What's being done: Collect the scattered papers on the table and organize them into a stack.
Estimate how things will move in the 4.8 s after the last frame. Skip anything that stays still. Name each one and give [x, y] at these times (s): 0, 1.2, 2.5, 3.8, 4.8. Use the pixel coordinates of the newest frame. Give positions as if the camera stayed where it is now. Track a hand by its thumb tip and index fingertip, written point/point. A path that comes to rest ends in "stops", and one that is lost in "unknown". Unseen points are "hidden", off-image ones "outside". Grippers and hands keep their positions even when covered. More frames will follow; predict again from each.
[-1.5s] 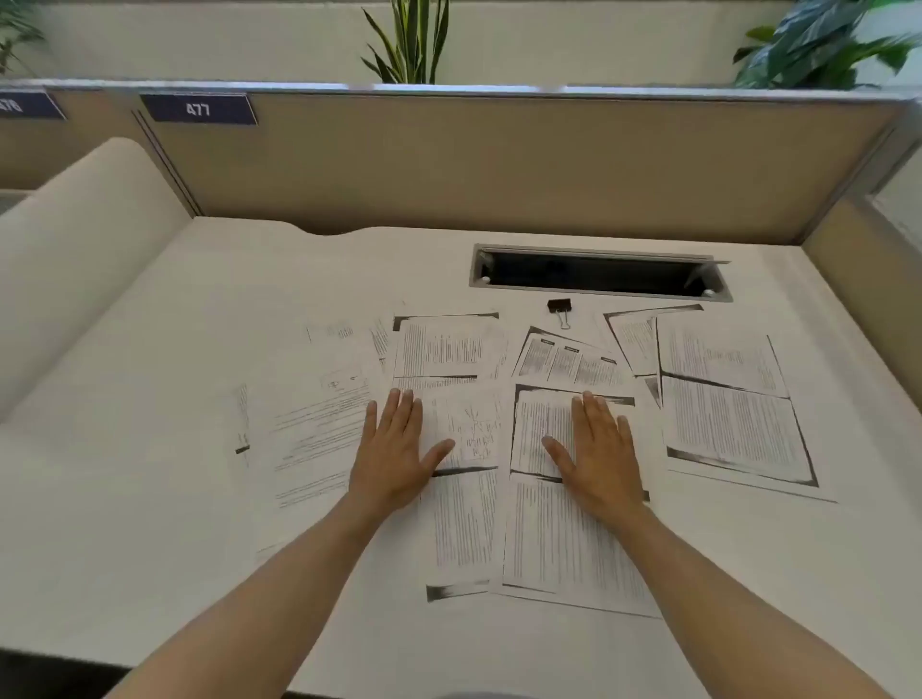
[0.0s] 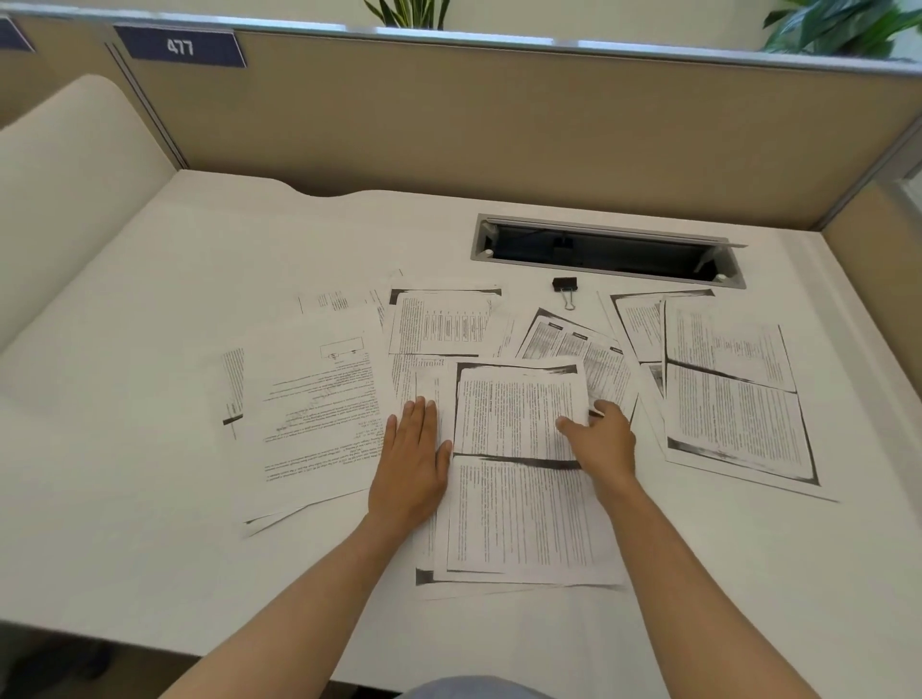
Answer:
printed sheets with dense text: [519, 464] [499, 441] [494, 444] [522, 528] [521, 240]
printed sheets with a small diagram: [313, 415] [300, 411] [357, 389] [480, 433] [525, 312]
left hand: [445, 441]/[427, 400] [396, 478]/[351, 415] [392, 434]/[393, 418] [425, 427]/[392, 399] [440, 314]/[411, 263]
right hand: [560, 416]/[587, 400] [539, 414]/[563, 390] [538, 410]/[556, 396] [520, 424]/[533, 392] [576, 338]/[615, 283]

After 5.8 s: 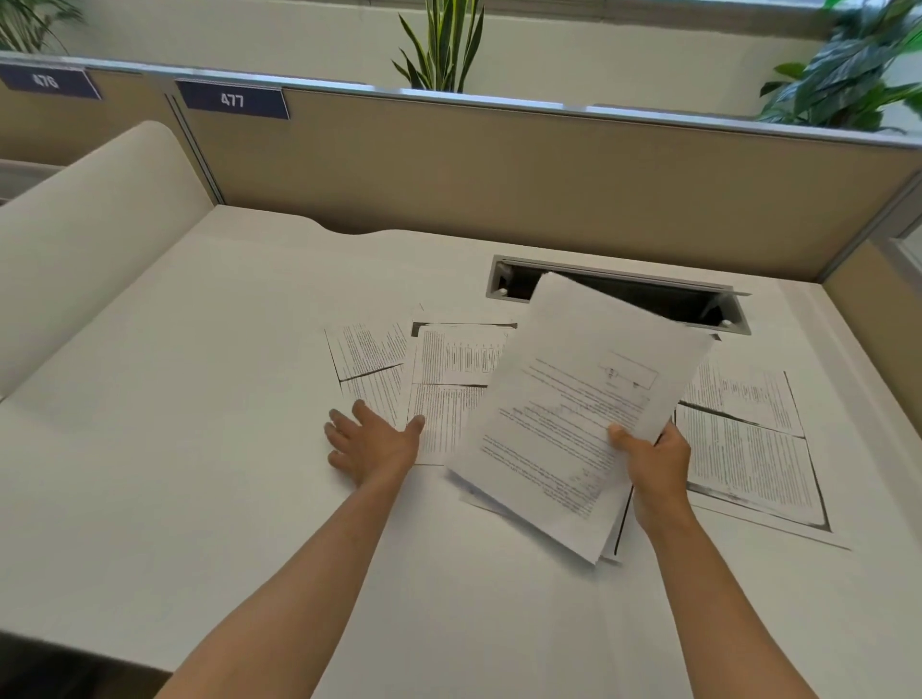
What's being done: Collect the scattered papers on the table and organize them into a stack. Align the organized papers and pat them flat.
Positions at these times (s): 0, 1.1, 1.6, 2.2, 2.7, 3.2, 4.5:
printed sheets with a small diagram: [576, 414] [546, 463] [547, 465] [547, 554] hidden hidden hidden
printed sheets with short lines of text: [432, 382] [431, 383] [405, 291] [537, 442] [543, 461] [529, 463] [531, 375]
left hand: [419, 416]/[354, 404] [407, 423]/[370, 398] [391, 321]/[354, 296] [469, 452]/[447, 424] [473, 461]/[452, 441] [461, 448]/[447, 421] [476, 361]/[461, 343]
right hand: [608, 426]/[626, 401] [588, 465]/[601, 451] [587, 462]/[608, 447] [649, 429]/[602, 448] [588, 462]/[601, 439] [574, 455]/[587, 425] [583, 387]/[599, 357]

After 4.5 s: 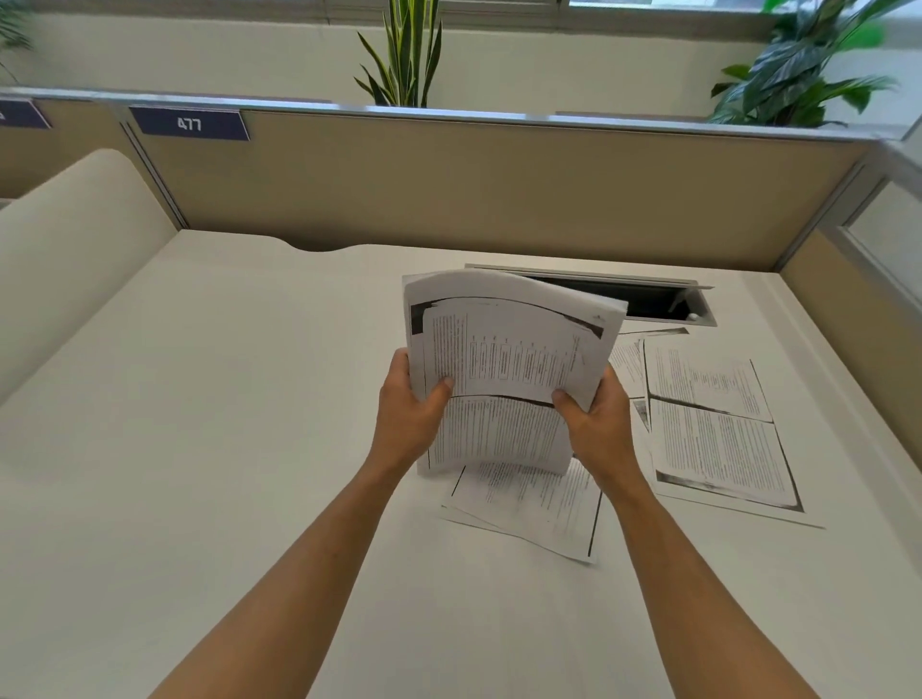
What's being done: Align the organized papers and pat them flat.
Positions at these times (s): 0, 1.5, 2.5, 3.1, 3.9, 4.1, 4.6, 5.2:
printed sheets with short lines of text: [504, 382] [484, 476] [494, 475] [437, 480] [431, 482] [430, 482] [430, 483] hidden
printed sheets with a three-column table: [530, 504] [565, 444] [631, 338] [516, 465] [511, 472] [510, 472] [511, 472] [468, 538]
printed sheets with dark borders: [706, 414] [706, 414] [706, 414] [706, 414] [706, 414] [704, 412] [678, 417] [520, 439]
left hand: [448, 371]/[432, 355] [429, 456]/[427, 432] [442, 448]/[438, 427] [449, 416]/[439, 422] [461, 445]/[438, 422] [459, 445]/[437, 423] [457, 446]/[436, 425] [436, 412]/[435, 423]
right hand: [555, 390]/[569, 359] [571, 444]/[574, 452] [685, 359]/[693, 340] [563, 459]/[565, 436] [644, 474]/[692, 451] [650, 473]/[689, 451] [685, 490]/[672, 462] [511, 522]/[492, 501]

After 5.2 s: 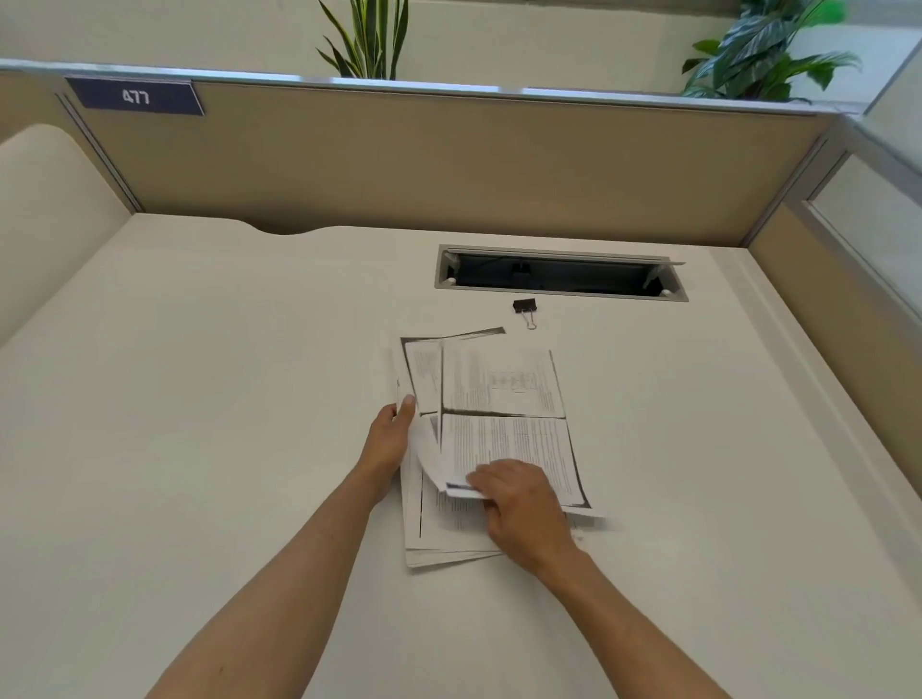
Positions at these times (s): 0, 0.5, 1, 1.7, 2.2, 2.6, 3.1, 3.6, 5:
printed sheets with a three-column table: [449, 519] [487, 536] hidden hidden hidden hidden hidden hidden hidden
printed sheets with dark borders: [497, 418] [486, 425] [480, 408] [480, 352] [487, 342] [488, 354] [490, 349] [494, 357] [492, 373]
left hand: [412, 395]/[413, 407] [434, 435]/[416, 407] [449, 420]/[429, 383] [437, 335]/[391, 290] [435, 324]/[402, 290] [446, 331]/[412, 294] [438, 330]/[431, 311] [441, 361]/[437, 340] [402, 356]/[390, 343]
right hand: [490, 501]/[471, 481] [537, 454]/[566, 425] [538, 427]/[565, 402] [532, 358]/[555, 312] [541, 352]/[562, 317] [537, 364]/[558, 328] [544, 356]/[562, 324] [537, 384]/[555, 353] [579, 388]/[583, 357]

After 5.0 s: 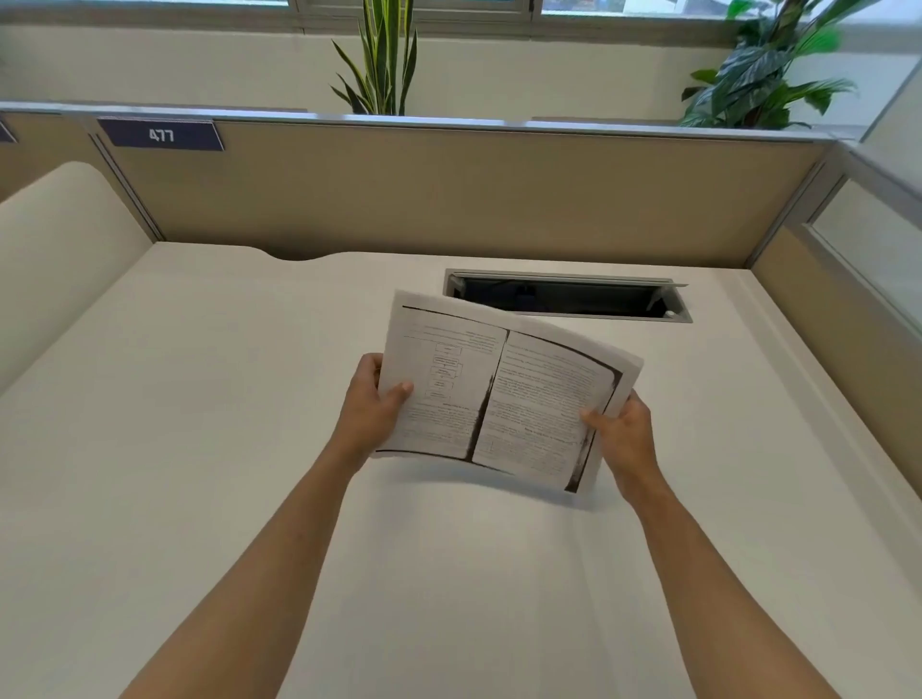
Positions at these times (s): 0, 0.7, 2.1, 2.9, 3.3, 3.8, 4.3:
printed sheets with dark borders: [496, 395] [490, 401] [520, 362] [494, 367] [512, 376] [498, 375] [501, 370]
left hand: [409, 378]/[397, 365] [412, 394]/[393, 368] [412, 394]/[404, 382] [451, 377]/[440, 355] [451, 357]/[456, 340] [449, 378]/[430, 351] [441, 374]/[434, 350]
right hand: [582, 409]/[586, 379] [579, 422]/[594, 386] [595, 415]/[604, 386] [532, 459]/[537, 437] [554, 396]/[571, 361] [549, 399]/[564, 371] [553, 385]/[565, 355]

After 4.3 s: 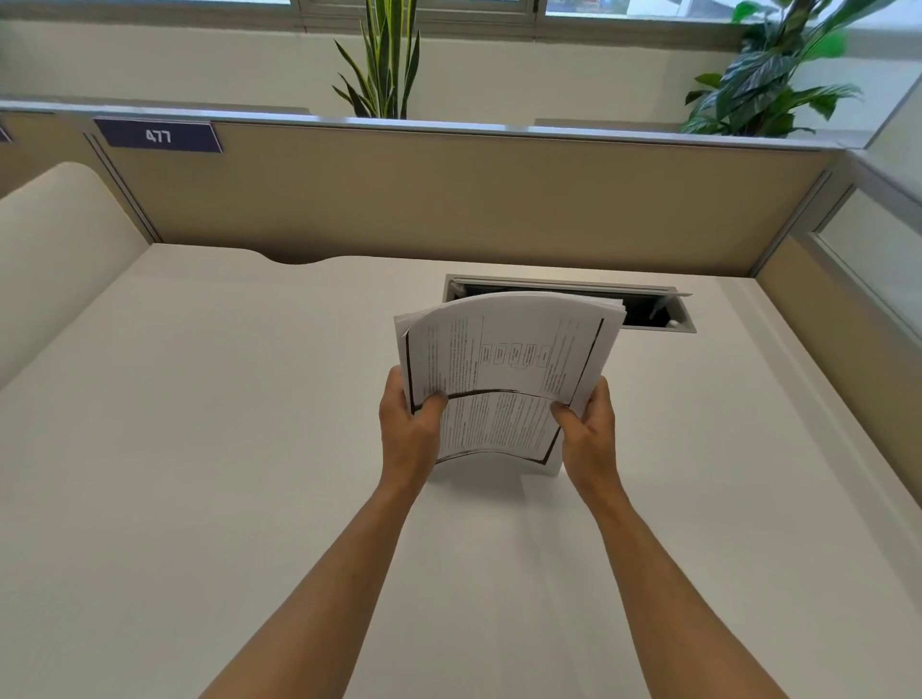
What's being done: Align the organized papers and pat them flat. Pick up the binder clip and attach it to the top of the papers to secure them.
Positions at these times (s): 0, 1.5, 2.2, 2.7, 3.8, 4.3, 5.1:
printed sheets with dark borders: [501, 386] [497, 468] [498, 477] stops
black binder clip: [531, 338] [531, 338] [531, 338] [533, 333] [501, 377] [500, 406] [498, 433]
left hand: [440, 390]/[433, 365] [447, 433]/[423, 403] [486, 422]/[471, 391] [485, 421]/[470, 389] [492, 403]/[490, 395] [496, 422]/[497, 423] [498, 439]/[506, 445]
right hand: [555, 401]/[567, 371] [556, 457]/[548, 427] [551, 436]/[574, 404] [512, 354]/[525, 331] [496, 382]/[491, 369] [501, 416]/[494, 394] [499, 428]/[485, 421]

